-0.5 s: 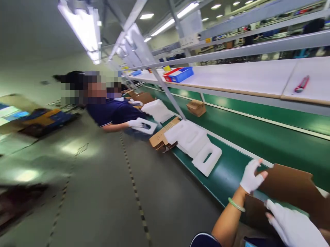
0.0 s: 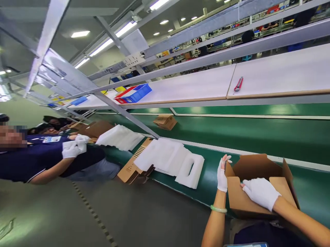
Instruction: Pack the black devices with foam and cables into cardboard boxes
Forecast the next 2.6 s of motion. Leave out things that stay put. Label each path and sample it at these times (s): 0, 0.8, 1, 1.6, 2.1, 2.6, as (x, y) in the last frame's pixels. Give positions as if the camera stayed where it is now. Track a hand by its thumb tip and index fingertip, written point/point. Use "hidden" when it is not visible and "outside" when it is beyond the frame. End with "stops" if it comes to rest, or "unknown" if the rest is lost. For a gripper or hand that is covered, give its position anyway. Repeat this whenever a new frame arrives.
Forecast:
brown cardboard box: (260, 187) (265, 189) (263, 191) (265, 197) (264, 193) (277, 170)
left hand: (221, 162)/(226, 155) (249, 171)/(246, 158) (247, 172)/(241, 157) (253, 184)/(252, 170) unknown
right hand: (243, 183)/(247, 188) (293, 171)/(298, 162) (271, 178)/(280, 164) (268, 190)/(264, 171) (290, 179)/(289, 178) (324, 152)/(304, 143)

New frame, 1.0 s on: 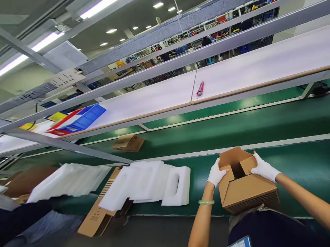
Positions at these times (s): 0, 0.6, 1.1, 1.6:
brown cardboard box: (247, 182) (250, 187) (249, 183) (249, 160)
left hand: (229, 170)/(222, 157) (237, 180)/(234, 166) unknown
right hand: (250, 167)/(255, 152) (250, 180)/(244, 163) (264, 162)/(264, 162) (275, 134)/(263, 130)

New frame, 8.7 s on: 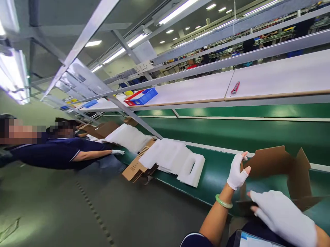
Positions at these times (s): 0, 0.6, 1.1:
brown cardboard box: (278, 185) (286, 194) (278, 195)
left hand: (250, 169)/(247, 154) (255, 174)/(251, 157) (261, 179)/(253, 156)
right hand: (260, 204)/(258, 197) (259, 190)/(260, 191) unknown

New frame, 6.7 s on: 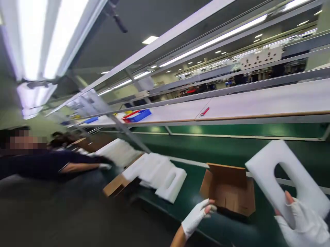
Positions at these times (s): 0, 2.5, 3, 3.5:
white foam insert with oval cutout: (286, 184) (121, 172) (120, 174) (122, 175)
left hand: (216, 204)/(217, 200) (122, 174)/(133, 169) (123, 176)/(133, 171) (126, 176)/(139, 170)
right hand: (282, 215)/(286, 197) (122, 169)/(130, 169) (117, 167)/(123, 168) (115, 167)/(124, 170)

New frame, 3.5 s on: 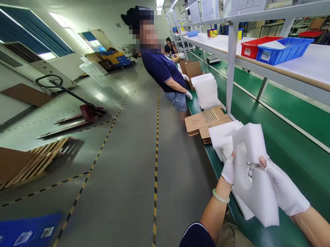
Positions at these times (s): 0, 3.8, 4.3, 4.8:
white foam insert with oval cutout: (254, 173) outside outside outside
left hand: (234, 150)/(249, 153) outside outside unknown
right hand: (259, 157)/(250, 157) outside outside outside

